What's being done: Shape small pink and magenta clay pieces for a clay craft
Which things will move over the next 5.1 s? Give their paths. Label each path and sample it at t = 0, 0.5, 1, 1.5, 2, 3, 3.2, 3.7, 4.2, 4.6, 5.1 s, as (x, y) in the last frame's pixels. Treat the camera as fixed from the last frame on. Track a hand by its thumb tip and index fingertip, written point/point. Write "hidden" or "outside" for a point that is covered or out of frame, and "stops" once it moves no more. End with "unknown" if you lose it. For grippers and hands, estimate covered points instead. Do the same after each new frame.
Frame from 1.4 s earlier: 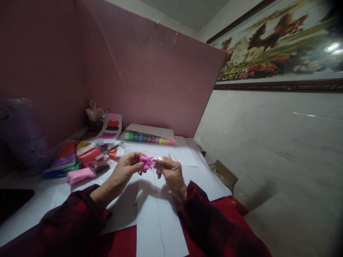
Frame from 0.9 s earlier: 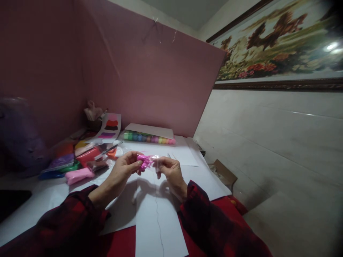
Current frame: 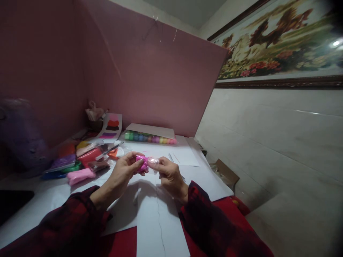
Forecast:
clear plastic bag of magenta clay: (144, 163) (144, 162) (144, 163) (143, 164) (143, 163) (145, 169) (146, 169) (146, 169) (146, 170) (148, 171) (146, 168)
left hand: (147, 160)/(144, 158) (149, 160)/(147, 157) (149, 161)/(146, 159) (148, 162)/(147, 158) (148, 161)/(148, 158) (152, 165)/(150, 159) (152, 165)/(151, 159) (153, 165)/(151, 160) (153, 165)/(153, 161) (154, 166)/(153, 163) (152, 168)/(149, 168)
right hand: (160, 170)/(146, 162) (159, 169)/(148, 159) (159, 170)/(147, 159) (160, 169)/(147, 169) (158, 165)/(150, 165) (153, 165)/(152, 158) (153, 166)/(150, 161) (153, 166)/(151, 162) (154, 165)/(151, 162) (155, 165)/(152, 163) (155, 161)/(154, 162)

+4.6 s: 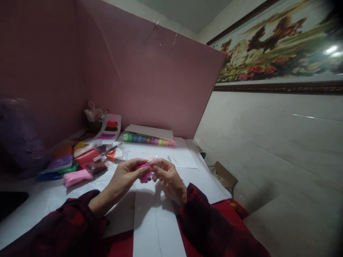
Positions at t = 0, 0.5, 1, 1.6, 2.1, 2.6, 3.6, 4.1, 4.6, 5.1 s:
clear plastic bag of magenta clay: (146, 173) (144, 170) (143, 182) (148, 190) (143, 194) (137, 191) (144, 168) stops
left hand: (152, 168)/(152, 165) (150, 170)/(147, 170) (150, 166)/(153, 163) (150, 167)/(147, 168) (150, 168)/(146, 174) (150, 169)/(146, 171) (150, 167)/(150, 167) stops
right hand: (153, 167)/(151, 165) (154, 163)/(153, 163) (152, 169)/(149, 173) (155, 171)/(154, 177) (152, 172)/(149, 184) (144, 183)/(144, 186) (152, 168)/(149, 160) (149, 172)/(147, 162) (150, 172)/(148, 164) (151, 170)/(148, 165)

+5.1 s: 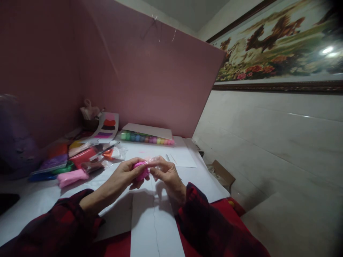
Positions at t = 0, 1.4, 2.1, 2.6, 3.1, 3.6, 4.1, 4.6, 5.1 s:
left hand: (148, 164)/(149, 168) (147, 162)/(147, 170) (146, 161)/(145, 170) (146, 160)/(145, 169) (148, 161)/(144, 170) (147, 160)/(143, 169) (147, 161)/(143, 170) (146, 160)/(143, 170) (143, 160)/(142, 167)
right hand: (150, 170)/(146, 165) (150, 168)/(148, 161) (149, 170)/(146, 162) (149, 171)/(147, 163) (146, 175)/(144, 171) (147, 174)/(144, 167) (146, 175)/(145, 170) (145, 178)/(143, 172) (142, 177)/(141, 170)

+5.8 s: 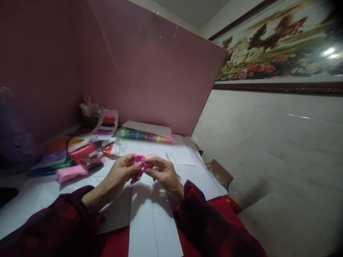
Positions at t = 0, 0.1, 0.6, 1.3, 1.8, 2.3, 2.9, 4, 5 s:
right hand: (144, 171)/(144, 162) (143, 172)/(144, 164) (154, 161)/(146, 160) (145, 169)/(141, 169) (144, 172)/(145, 171) (145, 169)/(145, 171) (147, 169)/(143, 167) (150, 162)/(151, 167) (148, 166)/(149, 167)

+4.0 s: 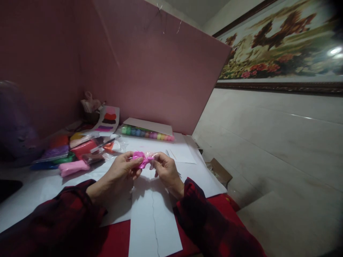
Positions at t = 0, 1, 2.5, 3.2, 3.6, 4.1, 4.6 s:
small piece of magenta clay: (151, 160) (151, 161) (158, 155) hidden hidden hidden hidden
left hand: (147, 158)/(142, 158) (145, 157)/(140, 157) (140, 156)/(135, 157) (139, 155)/(135, 155) (141, 156)/(136, 157) (143, 156)/(138, 157) (144, 157)/(140, 157)
right hand: (151, 159)/(151, 164) (149, 163)/(149, 164) (160, 149)/(156, 153) (158, 153)/(157, 150) (154, 157)/(151, 157) (154, 158)/(150, 159) (148, 163)/(147, 159)

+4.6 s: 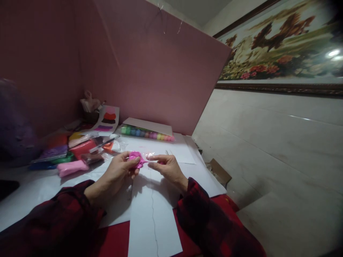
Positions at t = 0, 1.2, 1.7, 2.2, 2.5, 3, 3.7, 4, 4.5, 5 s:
clear plastic bag of magenta clay: (138, 158) (135, 157) (136, 158) (137, 158) (137, 159) (137, 158) (136, 158) (137, 158) (136, 159) (144, 163)
right hand: (147, 164)/(147, 159) (157, 153)/(159, 156) (153, 155)/(151, 159) (146, 163)/(145, 166) (148, 162)/(144, 165) (148, 161)/(141, 160) (144, 167)/(139, 161) (146, 163)/(143, 157) (142, 171)/(140, 159) (156, 154)/(156, 160)

